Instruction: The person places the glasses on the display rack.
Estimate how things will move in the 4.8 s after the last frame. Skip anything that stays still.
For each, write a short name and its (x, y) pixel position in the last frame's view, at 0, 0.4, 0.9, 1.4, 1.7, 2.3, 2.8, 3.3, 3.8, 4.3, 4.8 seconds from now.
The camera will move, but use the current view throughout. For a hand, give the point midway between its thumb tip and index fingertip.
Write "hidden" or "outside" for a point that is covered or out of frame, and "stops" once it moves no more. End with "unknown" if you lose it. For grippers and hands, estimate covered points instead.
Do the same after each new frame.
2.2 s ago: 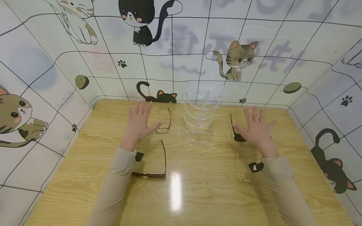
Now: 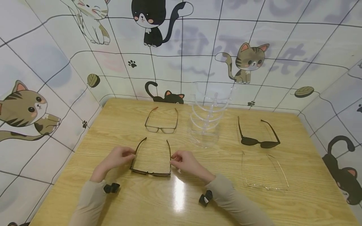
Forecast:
brown sunglasses: (150, 173) (150, 173) (151, 171) (156, 169) (163, 167) (176, 164) (185, 163) (193, 158) (199, 151) (203, 143) (205, 135)
left hand: (137, 154) (138, 156) (138, 155) (143, 151) (148, 150) (162, 146) (170, 145) (178, 142) (183, 137) (186, 130) (189, 125)
right hand: (173, 161) (172, 165) (172, 162) (179, 160) (184, 158) (198, 155) (207, 154) (216, 151) (221, 143) (224, 134) (226, 127)

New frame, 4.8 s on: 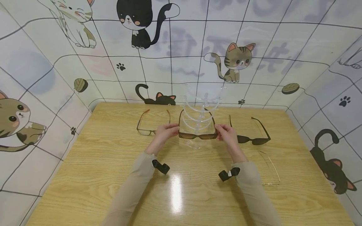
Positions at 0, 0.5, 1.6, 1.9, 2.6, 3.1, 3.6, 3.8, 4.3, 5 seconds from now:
left hand: (181, 126) (182, 122) (182, 121) (182, 121) (170, 125) (155, 128) (138, 130) (137, 129) (139, 125) (139, 124)
right hand: (218, 126) (218, 123) (216, 123) (218, 123) (213, 130) (197, 137) (177, 140) (173, 137) (171, 132) (169, 128)

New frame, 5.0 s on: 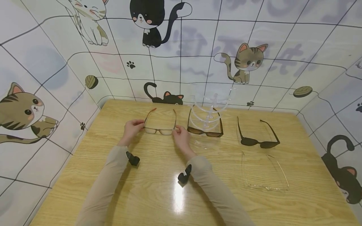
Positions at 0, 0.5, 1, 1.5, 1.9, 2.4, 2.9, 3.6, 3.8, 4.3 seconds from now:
gray-framed glasses with orange temple tips: (158, 130) (156, 131) (154, 139) (160, 147) (169, 154) (181, 157) (192, 154) (201, 144) (202, 138) (205, 127)
left hand: (146, 123) (142, 123) (139, 130) (144, 137) (153, 142) (165, 143) (175, 140) (184, 131) (186, 126) (188, 117)
right hand: (176, 127) (174, 128) (174, 134) (182, 142) (191, 150) (204, 156) (215, 155) (224, 143) (225, 137) (225, 124)

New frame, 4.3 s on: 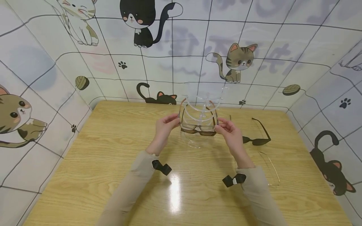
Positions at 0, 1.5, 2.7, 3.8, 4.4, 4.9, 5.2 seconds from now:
left hand: (181, 117) (185, 113) (183, 120) (199, 138) (216, 150) (230, 161) (236, 167)
right hand: (218, 123) (219, 118) (224, 124) (244, 148) (262, 161) (273, 169) (279, 171)

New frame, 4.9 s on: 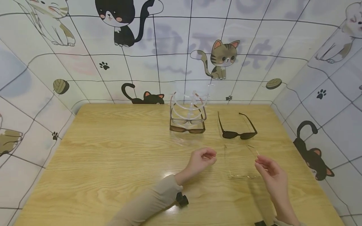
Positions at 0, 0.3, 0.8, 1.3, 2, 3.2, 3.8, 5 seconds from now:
thin gold-framed glasses: (248, 176) (248, 176) (248, 176) (248, 176) (250, 175) (241, 173) (235, 168) (218, 147)
left hand: (218, 157) (225, 162) (231, 170) (232, 172) (233, 174) (226, 165) (219, 160) (200, 140)
right hand: (259, 162) (265, 164) (272, 167) (272, 169) (271, 172) (262, 168) (258, 163) (243, 139)

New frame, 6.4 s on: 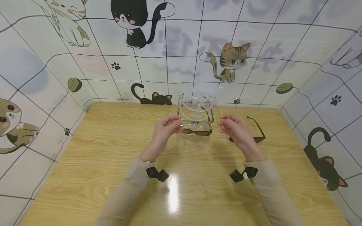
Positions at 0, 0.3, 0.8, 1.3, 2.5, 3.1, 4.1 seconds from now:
thin gold-framed glasses: (201, 125) (199, 119) (198, 113) stops
left hand: (184, 120) (182, 113) (182, 108) (183, 107) (180, 110) (186, 123) (208, 135)
right hand: (223, 119) (221, 113) (220, 108) (218, 108) (220, 112) (229, 123) (249, 135)

